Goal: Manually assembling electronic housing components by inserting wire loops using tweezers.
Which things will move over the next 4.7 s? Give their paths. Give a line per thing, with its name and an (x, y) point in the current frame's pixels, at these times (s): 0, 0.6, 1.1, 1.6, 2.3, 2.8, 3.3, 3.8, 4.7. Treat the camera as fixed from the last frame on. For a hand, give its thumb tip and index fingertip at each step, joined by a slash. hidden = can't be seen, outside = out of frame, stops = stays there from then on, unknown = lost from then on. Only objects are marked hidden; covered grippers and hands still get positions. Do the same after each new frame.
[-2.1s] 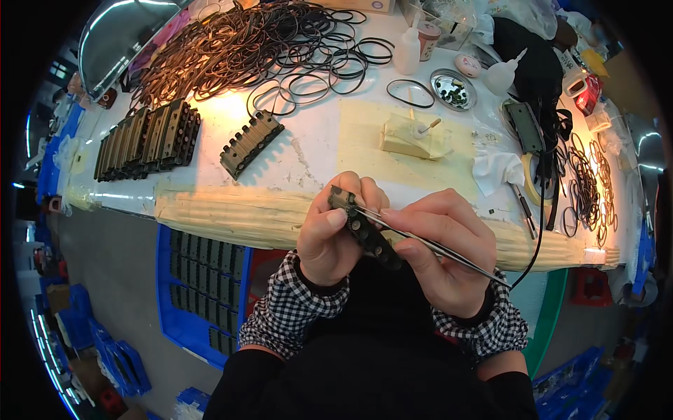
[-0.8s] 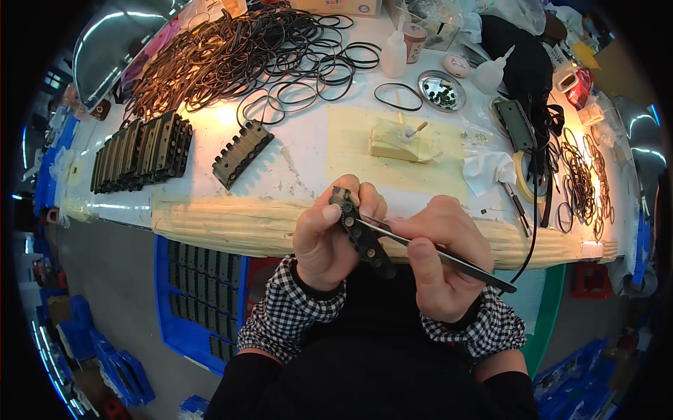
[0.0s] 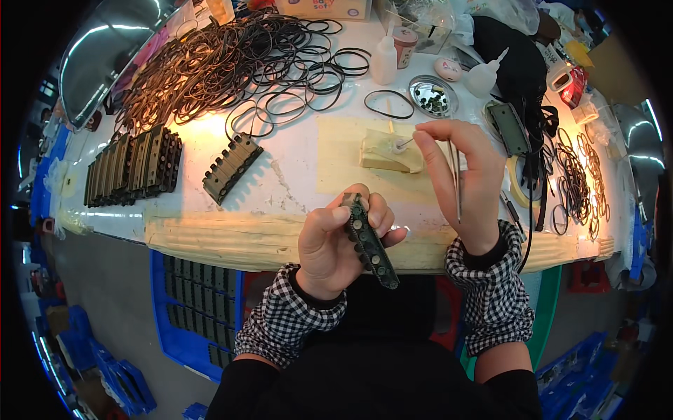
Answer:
dark green toy tank chassis housing: (369, 240) (369, 244) (367, 244) (368, 244) (367, 244) (364, 240) (340, 216) (343, 227) (357, 197)
metal tweezers: (456, 178) (440, 199) (473, 182) (457, 199) (438, 203) (470, 180) (446, 181) (422, 232) (447, 169)
thin glue applicator needle: (407, 142) (378, 196) (420, 140) (390, 197) (382, 195) (417, 146) (409, 144) stops
left hand: (341, 206)/(360, 208) (338, 212)/(361, 207) (341, 210)/(362, 213) (339, 214)/(360, 214) (336, 215)/(360, 210) (338, 213)/(357, 213) (351, 217)/(344, 200) (370, 238)/(356, 214) (370, 203)/(359, 189)
right hand: (426, 139)/(432, 131) (402, 178)/(396, 176) (442, 136)/(446, 135) (418, 177)/(419, 167) (400, 181)/(398, 180) (432, 142)/(441, 140) (409, 163)/(417, 135) (385, 234)/(381, 210) (416, 145)/(425, 135)

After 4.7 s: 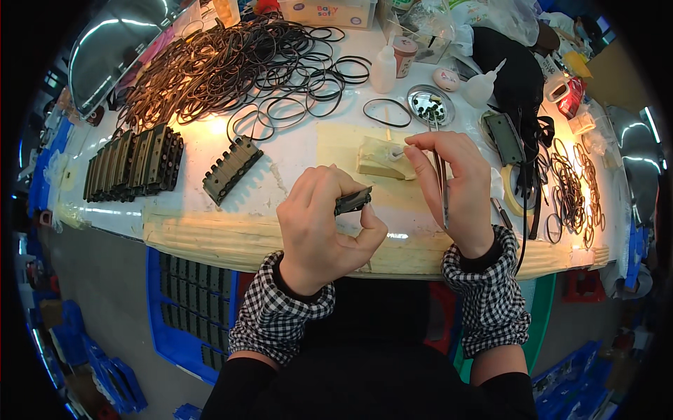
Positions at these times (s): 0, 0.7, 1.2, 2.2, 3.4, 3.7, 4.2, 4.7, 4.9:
dark green toy tank chassis housing: (352, 202) (352, 203) (349, 203) (367, 215) (351, 216) (334, 224) (358, 249) (364, 250) (360, 243)
metal tweezers: (441, 176) (434, 195) (454, 182) (443, 203) (435, 181) (449, 191) (424, 243) (433, 247) (449, 248)
thin glue applicator needle: (401, 153) (381, 193) (405, 156) (394, 212) (401, 154) stops
left hand: (364, 208)/(354, 194) (364, 207)/(353, 196) (357, 207)/(351, 192) (362, 221)/(361, 207) (361, 220)/(354, 207) (357, 232)/(346, 213) (330, 221)/(350, 219) (333, 222)/(355, 219) (336, 224)/(349, 222)
right hand: (411, 153)/(420, 143) (392, 184)/(397, 179) (417, 151)/(425, 148) (396, 207)/(403, 193) (412, 150)/(418, 141) (410, 170)/(424, 140) (382, 240)/(394, 232) (393, 244)/(407, 211) (397, 245)/(399, 222)

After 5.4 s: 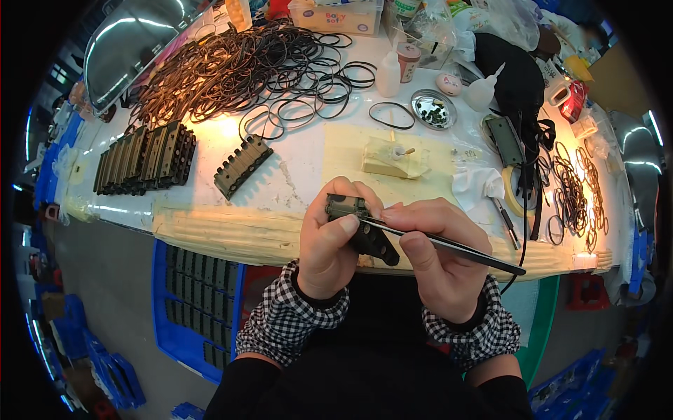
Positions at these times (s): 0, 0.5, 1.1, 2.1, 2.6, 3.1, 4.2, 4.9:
dark green toy tank chassis housing: (361, 227) (357, 221) (361, 229) (358, 244) (361, 241) (364, 242) (364, 245) (338, 207)
metal tweezers: (442, 244) (448, 236) (442, 244) (497, 231) (444, 179) (467, 211) (454, 181) (445, 195)
thin glue applicator needle: (406, 152) (406, 152) (406, 152) (406, 152) (406, 153) (401, 201) (413, 147) (404, 152)
left hand: (349, 219)/(354, 211) (355, 222)/(353, 210) (350, 220)/(356, 211) (331, 213)/(351, 215) (333, 208)/(352, 210) (335, 208)/(357, 210) (340, 210)/(359, 213) (341, 209)/(340, 176)
right hand: (393, 240)/(395, 221) (402, 224)/(394, 218) (395, 228)/(390, 222) (461, 182)/(444, 174) (418, 154)/(423, 145) (426, 191)/(427, 180) (429, 143)/(436, 140) (417, 166)/(421, 153)

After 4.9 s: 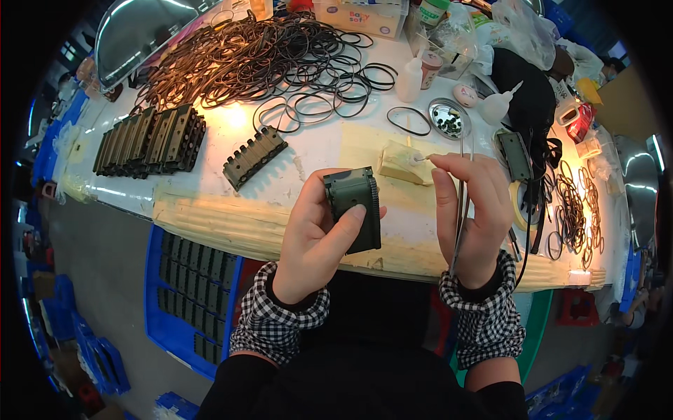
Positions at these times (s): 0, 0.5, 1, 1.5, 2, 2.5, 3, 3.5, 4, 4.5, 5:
dark green toy tank chassis housing: (354, 208) (318, 202) (278, 197) (266, 205) (305, 261) (349, 251) (366, 260) (348, 240) (335, 223) (332, 223) (346, 243)
metal tweezers: (462, 205) (395, 218) (294, 132) (237, 89) (445, 149) (487, 194) (506, 210) (493, 190) (465, 166) (457, 162) (463, 162)
black rubber track loop: hidden hidden hidden hidden (365, 206) (408, 218) (427, 220) (413, 205) (384, 195) (381, 195) (393, 208)
left hand: (358, 210)/(359, 177) (316, 192)/(323, 164) (268, 191)/(274, 162) (257, 205)/(259, 169) (287, 261)/(333, 208) (325, 236)/(369, 191) (355, 268)/(392, 224) (334, 246)/(377, 207) (319, 222)/(357, 179) (316, 219)/(354, 175) (339, 258)/(376, 220)
right hand: (436, 173)/(443, 162) (363, 237)/(362, 209) (235, 73)/(235, 68) (232, 75)/(232, 74) (372, 180)/(374, 172) (436, 199)/(419, 185) (452, 197)/(442, 175) (440, 179)/(422, 157) (411, 167)/(390, 166) (402, 169)/(382, 168) (404, 171)/(383, 161)

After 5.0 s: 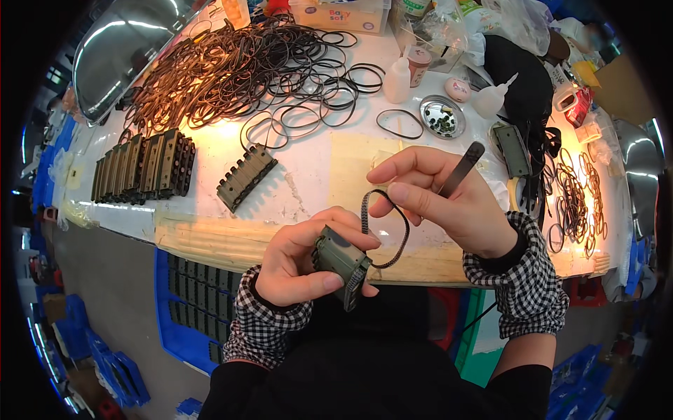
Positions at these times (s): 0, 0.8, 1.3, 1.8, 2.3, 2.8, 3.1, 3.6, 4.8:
dark green toy tank chassis housing: (341, 267) (313, 254) (312, 262) (328, 281) (310, 253) (332, 225) (340, 220) (316, 218) (300, 207)
metal tweezers: (456, 176) (464, 236) (426, 278) (437, 276) (413, 300) (434, 267) (458, 190) (386, 200) (378, 204)
black rubber track loop: (385, 229) (360, 231) (359, 217) (376, 224) (360, 220) (391, 204) (384, 189) (311, 180) (324, 182)
left hand: (335, 281)/(369, 241) (287, 251)/(317, 210) (316, 278)/(331, 255) (331, 286)/(349, 266) (299, 266)/(316, 232) (307, 207)/(337, 178) (301, 201)/(344, 176) (309, 214)/(291, 166) (324, 215)/(270, 168)
right hand: (394, 191)/(373, 178) (379, 243)/(365, 205) (388, 243)/(383, 224) (403, 229)/(397, 217) (402, 236)/(384, 234) (396, 230)/(395, 219) (394, 183)/(392, 189) (322, 203)/(324, 195) (321, 210)/(329, 211)

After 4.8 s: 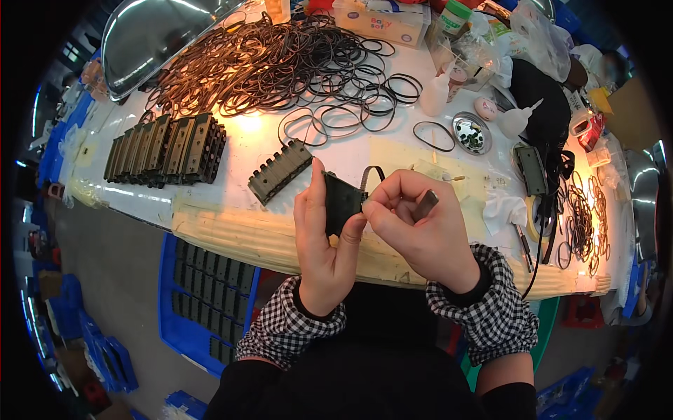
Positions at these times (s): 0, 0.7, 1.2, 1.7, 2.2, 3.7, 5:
dark green toy tank chassis housing: (341, 206) (360, 224) (362, 238) (368, 240) (367, 221) (350, 211) (379, 248)
metal tweezers: (422, 209) (444, 227) (431, 244) (424, 249) (451, 240) (379, 253) (451, 238)
black rubber track loop: (372, 183) (388, 208) (389, 231) (397, 232) (392, 199) (378, 181) (404, 239)
left hand: (363, 215)/(314, 164) (348, 209)/(355, 170) (357, 219)/(380, 189) (359, 206)/(382, 187) (366, 210)/(353, 167) (384, 233)/(326, 167) (377, 227)/(399, 211)
right hand: (367, 210)/(374, 212) (395, 190)/(399, 175) (390, 212)/(384, 199) (393, 215)/(391, 195) (403, 200)/(412, 187) (378, 215)/(382, 210) (405, 216)/(403, 203)

